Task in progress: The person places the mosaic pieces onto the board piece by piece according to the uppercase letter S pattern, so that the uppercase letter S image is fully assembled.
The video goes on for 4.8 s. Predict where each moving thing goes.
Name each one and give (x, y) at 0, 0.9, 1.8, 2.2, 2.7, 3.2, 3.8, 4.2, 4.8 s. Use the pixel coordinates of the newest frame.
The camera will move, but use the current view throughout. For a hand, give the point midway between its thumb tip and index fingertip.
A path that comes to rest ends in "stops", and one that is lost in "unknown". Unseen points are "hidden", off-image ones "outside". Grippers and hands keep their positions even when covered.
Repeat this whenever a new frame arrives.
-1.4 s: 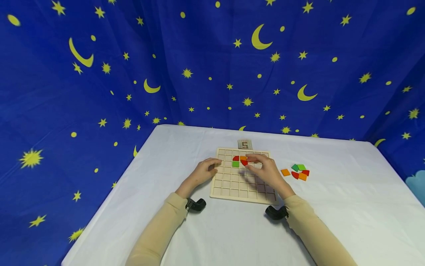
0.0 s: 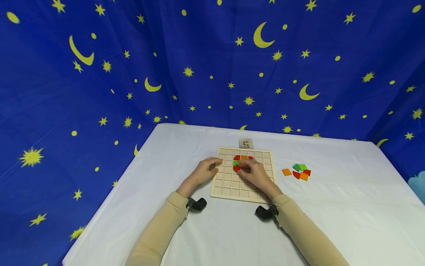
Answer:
orange square mosaic piece: (287, 172) (287, 172) (287, 172) (287, 172) (287, 172) (287, 172) (287, 171) (287, 171) (289, 164)
right hand: (236, 166) (235, 167) (240, 157) (261, 153) (288, 159) (288, 166) (288, 170) (288, 170) (291, 160)

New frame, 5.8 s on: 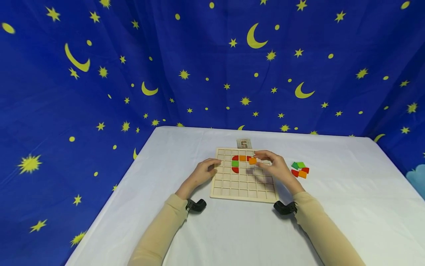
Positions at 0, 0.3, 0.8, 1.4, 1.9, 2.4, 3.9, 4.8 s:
orange square mosaic piece: (252, 161) (247, 162) (243, 169) stops
right hand: (254, 158) (249, 159) (244, 165) (243, 168) (244, 164) (257, 155) (295, 162) (293, 161)

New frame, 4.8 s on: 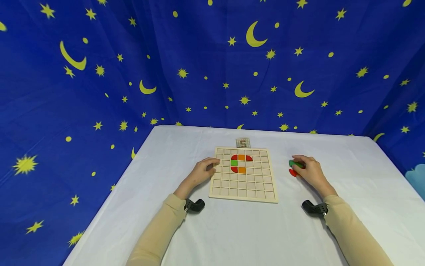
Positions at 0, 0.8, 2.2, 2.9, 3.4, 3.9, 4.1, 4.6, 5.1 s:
teal quarter-circle mosaic piece: (292, 163) (285, 154) (251, 165) (249, 169) stops
right hand: (292, 160) (284, 153) (250, 163) (247, 168) (249, 163) (271, 153) (287, 152) (305, 157) (302, 161)

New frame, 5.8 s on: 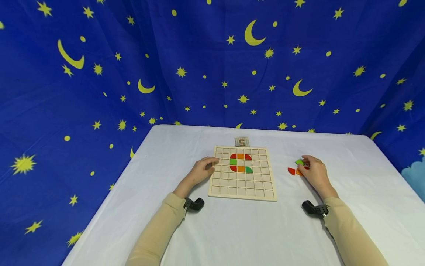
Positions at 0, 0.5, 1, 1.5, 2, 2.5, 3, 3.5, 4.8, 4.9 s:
light green square mosaic piece: (299, 163) (298, 155) (292, 152) (278, 155) (265, 158) (256, 163) (252, 171) (250, 177) stops
right hand: (300, 161) (300, 153) (293, 150) (280, 153) (266, 156) (256, 162) (251, 169) (249, 175) (271, 159) (280, 157)

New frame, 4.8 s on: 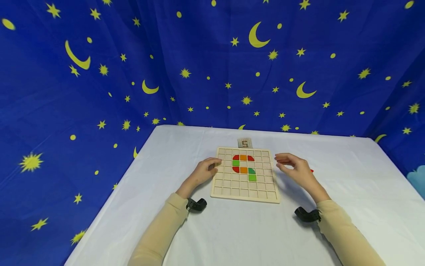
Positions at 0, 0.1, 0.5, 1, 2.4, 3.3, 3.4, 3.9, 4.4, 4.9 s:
right hand: (275, 160) (283, 159) (305, 160) (308, 165) (306, 171) (305, 171) (306, 171) (308, 173) (304, 172) (303, 173)

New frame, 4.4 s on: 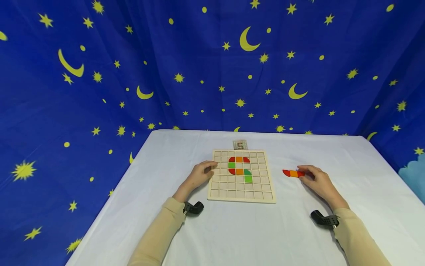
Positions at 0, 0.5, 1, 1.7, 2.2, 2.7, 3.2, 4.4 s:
red quarter-circle mosaic piece: (301, 174) (300, 174) (299, 172) (297, 161) (279, 165) (258, 176) (250, 181) (247, 186)
right hand: (298, 172) (298, 172) (297, 170) (295, 160) (276, 164) (256, 175) (247, 181) (244, 184)

